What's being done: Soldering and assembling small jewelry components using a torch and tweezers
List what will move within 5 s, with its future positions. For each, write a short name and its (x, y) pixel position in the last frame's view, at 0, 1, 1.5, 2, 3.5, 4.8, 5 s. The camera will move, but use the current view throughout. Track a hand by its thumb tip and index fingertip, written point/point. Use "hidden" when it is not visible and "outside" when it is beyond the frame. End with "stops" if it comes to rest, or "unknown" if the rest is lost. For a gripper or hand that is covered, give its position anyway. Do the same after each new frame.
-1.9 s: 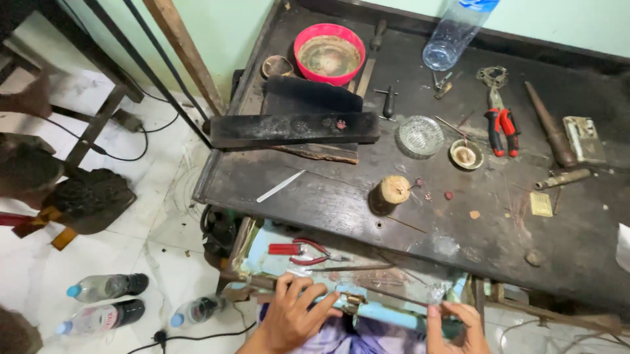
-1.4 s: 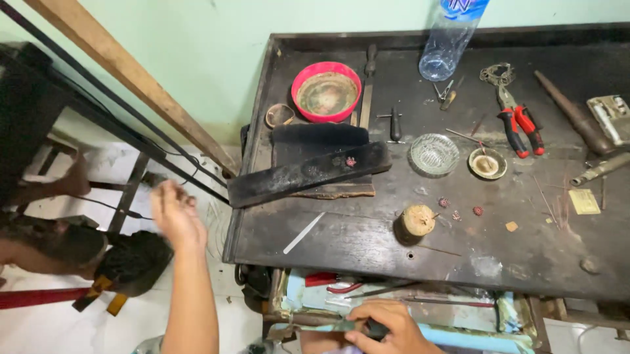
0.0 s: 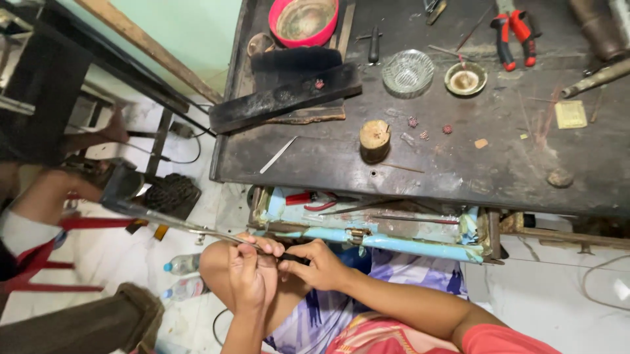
metal gas torch: (202, 230) (344, 168) (347, 169) (346, 170) (296, 155) (272, 145) (291, 160)
red lighter: (300, 198) (310, 159) (316, 133) (331, 127) hidden hidden hidden
left hand: (245, 248)/(252, 244) (304, 204)/(304, 204) (305, 112)/(327, 125) (323, 112)/(335, 128) (290, 186)/(284, 167) (274, 183)/(262, 164) (289, 193)/(281, 174)
right hand: (277, 266)/(283, 275) (343, 220)/(358, 181) (345, 219)/(356, 182) (343, 219)/(357, 179) (286, 256)/(299, 253) (312, 237)/(306, 227) (320, 237)/(318, 229)

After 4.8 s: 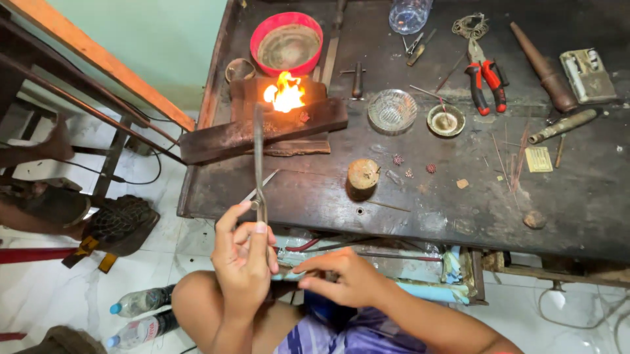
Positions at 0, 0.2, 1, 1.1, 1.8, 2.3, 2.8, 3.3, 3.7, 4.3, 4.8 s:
metal gas torch: (260, 185) (280, 201) (274, 188) (280, 190) (272, 193) (274, 190) (274, 190) (275, 189) (275, 190) (269, 191) (266, 187)
left hand: (261, 227)/(248, 206) (278, 238)/(269, 216) (271, 229)/(263, 205) (276, 231)/(269, 207) (270, 234)/(262, 212) (272, 229)/(264, 208) (272, 227)/(265, 207) (273, 227)/(267, 206) (273, 228)/(268, 207) (264, 230)/(260, 208) (262, 225)/(257, 204)
right hand: (301, 285)/(294, 274) (310, 286)/(307, 276) (285, 314)/(276, 284) (278, 313)/(278, 292) (284, 313)/(275, 247) (285, 312)/(276, 245) (284, 310)/(275, 245) (284, 310)/(276, 244) (285, 312)/(276, 246) (317, 320)/(301, 277) (335, 296)/(343, 285)

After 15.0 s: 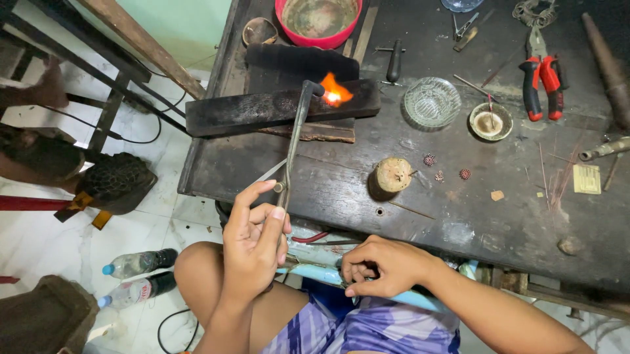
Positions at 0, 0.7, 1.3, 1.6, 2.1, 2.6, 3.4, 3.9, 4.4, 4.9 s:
left hand: (279, 210)/(275, 186) (278, 208)/(276, 183) (278, 206)/(275, 182) (278, 204)/(274, 179) (278, 205)/(276, 180) (274, 216)/(268, 193) (280, 208)/(277, 185) (281, 210)/(276, 186) (286, 209)/(283, 183) (286, 203)/(284, 176)

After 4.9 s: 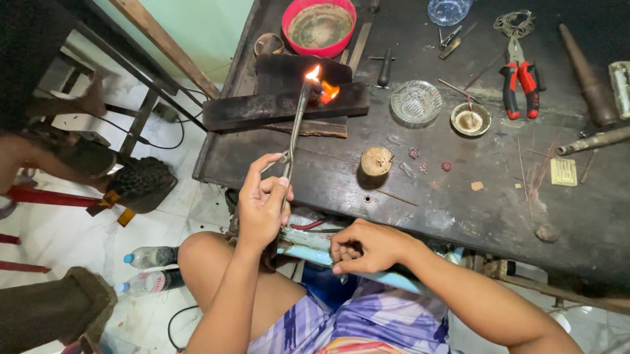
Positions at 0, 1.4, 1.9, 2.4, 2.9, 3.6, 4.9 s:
metal gas torch: (292, 149) (289, 145) (118, 131) (154, 105) (192, 116) hidden hidden
steel tweezers: (272, 160) (272, 160) (272, 160) (272, 160) (272, 160) (272, 160) (295, 103)
blue-lined wooden tool drawer: (345, 249) (345, 249) (345, 249) (344, 247) (347, 244) (351, 261) (353, 275)
left hand: (282, 181)/(280, 157) (278, 172)/(277, 152) (134, 161)/(102, 139) (152, 111)/(156, 105) (201, 121)/(213, 112) (229, 150)/(233, 143) (286, 103)/(295, 100)
right hand: (335, 272)/(338, 264) (334, 271)/(341, 264) (335, 272)/(340, 264) (325, 282)/(331, 254) (318, 277)/(334, 243) (325, 303)/(332, 289) (330, 319)/(333, 313)

